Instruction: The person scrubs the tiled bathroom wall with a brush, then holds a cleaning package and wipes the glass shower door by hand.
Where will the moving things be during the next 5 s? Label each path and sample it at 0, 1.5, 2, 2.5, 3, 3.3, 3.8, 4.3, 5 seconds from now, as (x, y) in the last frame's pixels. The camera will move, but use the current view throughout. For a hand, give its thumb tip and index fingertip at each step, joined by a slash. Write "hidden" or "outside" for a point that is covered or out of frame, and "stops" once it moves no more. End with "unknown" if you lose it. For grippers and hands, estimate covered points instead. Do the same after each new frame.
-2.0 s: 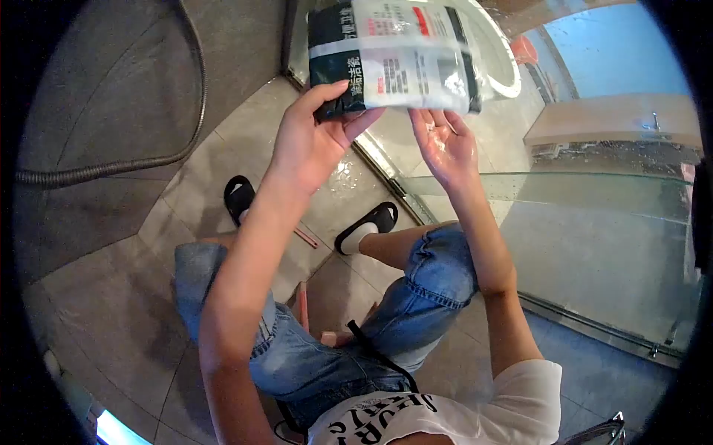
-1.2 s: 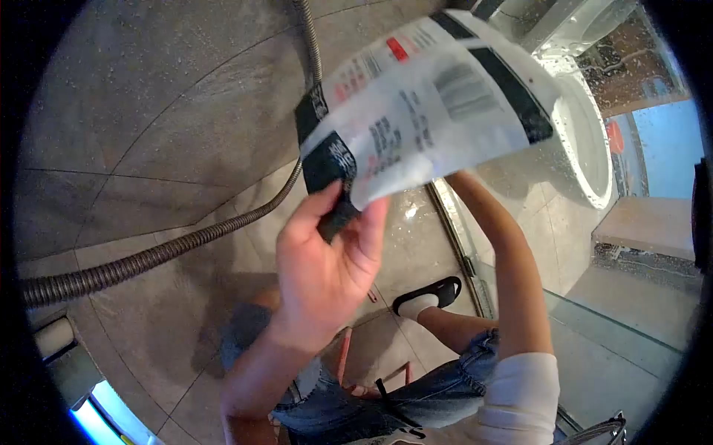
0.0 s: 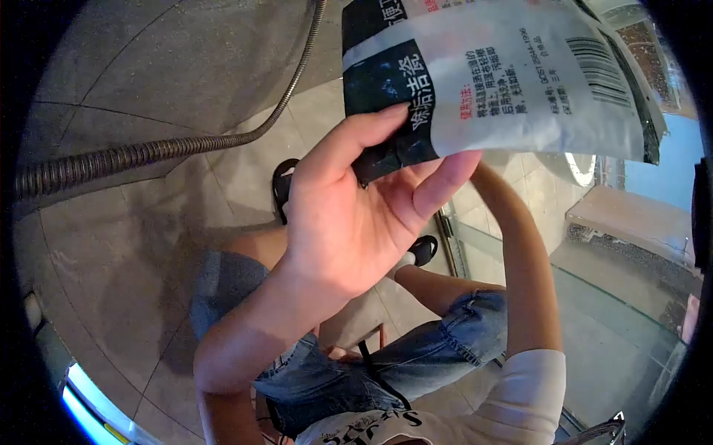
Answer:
white and dark green cleaner pouch: (490, 72) (546, 89) (567, 47) (569, 57) (582, 76) (615, 138) (609, 174) (597, 147) (579, 151)
left hand: (377, 103)/(428, 89) (460, 89)/(489, 79) (493, 90)/(511, 70) (484, 113)/(502, 92) (516, 87)/(519, 69) (572, 152)/(560, 78) (582, 195)/(586, 129) (562, 172)/(564, 121) (540, 166)/(542, 123)
right hand: (437, 158)/(430, 144) (551, 162)/(550, 132) unknown

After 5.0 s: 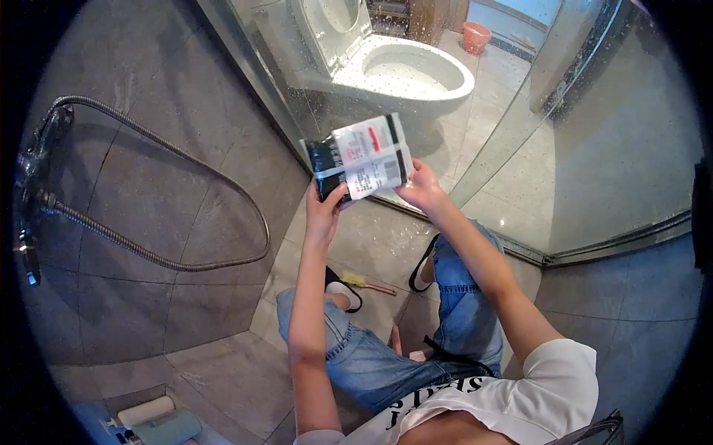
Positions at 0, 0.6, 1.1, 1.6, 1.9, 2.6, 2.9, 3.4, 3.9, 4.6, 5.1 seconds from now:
white and dark green cleaner pouch: (358, 159) (294, 153) (279, 158) (275, 167) (280, 165) (296, 145) (292, 151) (290, 151) (287, 152) (295, 148) (293, 149)
left hand: (344, 188)/(336, 173) (291, 187)/(294, 178) (277, 196)/(282, 186) (276, 204)/(280, 195) (280, 201)/(283, 193) (296, 180)/(299, 174) (291, 189)/(292, 182) stops
right hand: (408, 158)/(390, 154) (385, 63)/(407, 83) unknown

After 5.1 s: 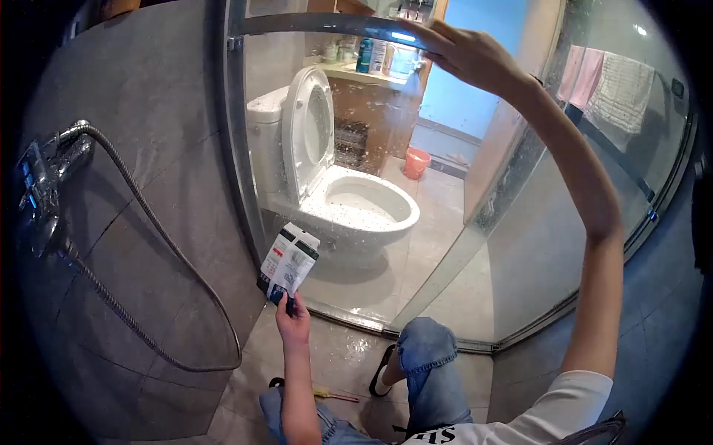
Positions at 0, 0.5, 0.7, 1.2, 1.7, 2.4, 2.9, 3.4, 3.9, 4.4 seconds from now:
white and dark green cleaner pouch: (287, 263) (290, 263) (292, 263) (322, 273) (313, 261) (301, 265) (304, 263) (300, 264) (290, 263) (289, 261)
left hand: (283, 297)/(286, 289) (283, 296)/(285, 288) (282, 296)/(282, 287) (313, 295)/(306, 285) (303, 289)/(307, 282) (294, 293)/(297, 283) (298, 289)/(301, 280) (296, 290)/(301, 280) (285, 291)/(290, 282) (296, 293)/(296, 291)
right hand: (431, 54)/(407, 26) (381, 259)/(362, 263) (351, 274)/(329, 281) (357, 270)/(339, 270) (398, 262)/(381, 258) (562, 220)/(565, 204) (570, 175)/(569, 156) (641, 126)/(653, 121) (657, 138)/(664, 136) (594, 17)/(597, 5)

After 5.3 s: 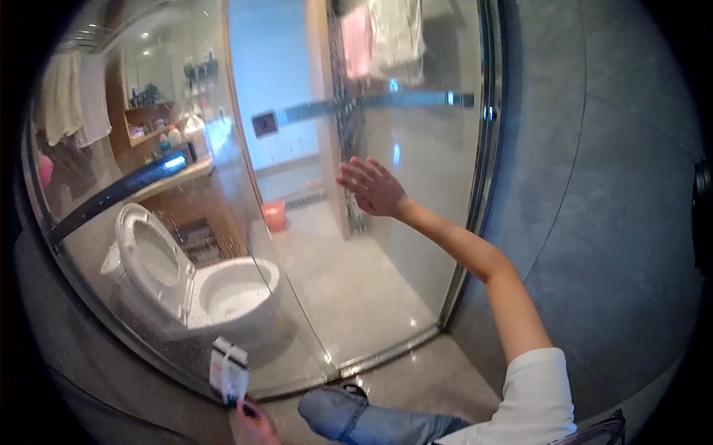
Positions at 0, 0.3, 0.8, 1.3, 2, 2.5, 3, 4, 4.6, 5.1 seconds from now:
white and dark green cleaner pouch: (228, 372) (292, 359) (363, 338) (375, 344) (366, 354) (368, 355) (341, 362) (332, 370) (324, 371) (307, 375)
left hand: (250, 400)/(244, 394) (295, 397)/(296, 386) (356, 363)/(346, 355) (369, 367)/(359, 357) (361, 375)/(353, 368) (361, 375)/(353, 369) (346, 386)/(345, 380) (340, 395)/(340, 389) (340, 393)/(338, 386) (322, 397)/(320, 387)
right hand: (362, 188)/(345, 170) (378, 297)/(367, 283) (399, 339)/(389, 341) (398, 341)/(385, 340) (397, 341)/(384, 341) (396, 340)/(381, 340) (403, 303)/(386, 300) (343, 247)/(329, 235) (357, 340)/(341, 341) (349, 347)/(342, 355)

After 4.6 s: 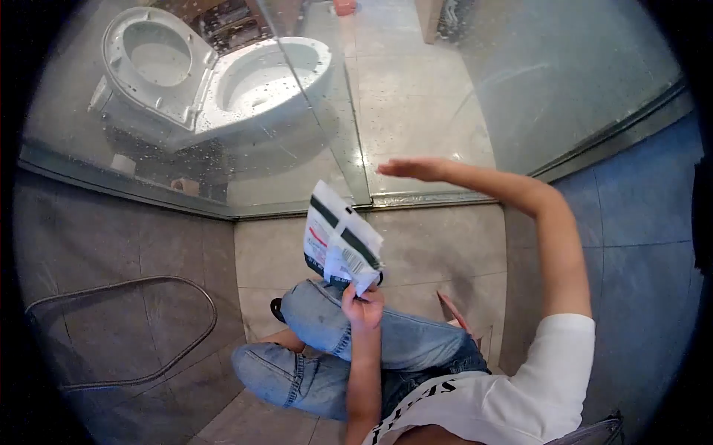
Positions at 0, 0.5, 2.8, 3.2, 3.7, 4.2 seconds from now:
white and dark green cleaner pouch: (341, 239) (314, 244) (371, 232) (373, 240) (320, 270) (287, 273)
left hand: (354, 285)/(356, 270) (327, 288)/(328, 270) (365, 276)/(357, 259) (365, 281)/(357, 261) (328, 302)/(336, 281) (299, 292)/(301, 279)
right hand: (408, 175)/(385, 171) (394, 169)/(383, 176) (494, 169)/(494, 169) (436, 180)/(441, 176) (471, 196)/(473, 175) (420, 186)/(423, 175)

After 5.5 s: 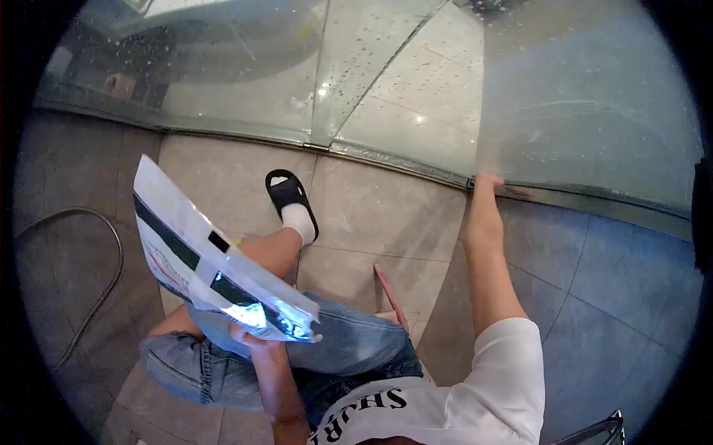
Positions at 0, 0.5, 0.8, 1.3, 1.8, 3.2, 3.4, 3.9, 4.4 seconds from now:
white and dark green cleaner pouch: (214, 261) (225, 232) (299, 227) (338, 240) (273, 210) (224, 215) (222, 211) (211, 220) (211, 222)
left hand: (225, 310)/(231, 292) (236, 323)/(240, 281) (297, 285)/(278, 257) (328, 283)/(325, 267) (264, 278)/(257, 254) (234, 281)/(234, 265) (231, 276)/(231, 257) (225, 280)/(228, 262) (219, 284)/(224, 265)

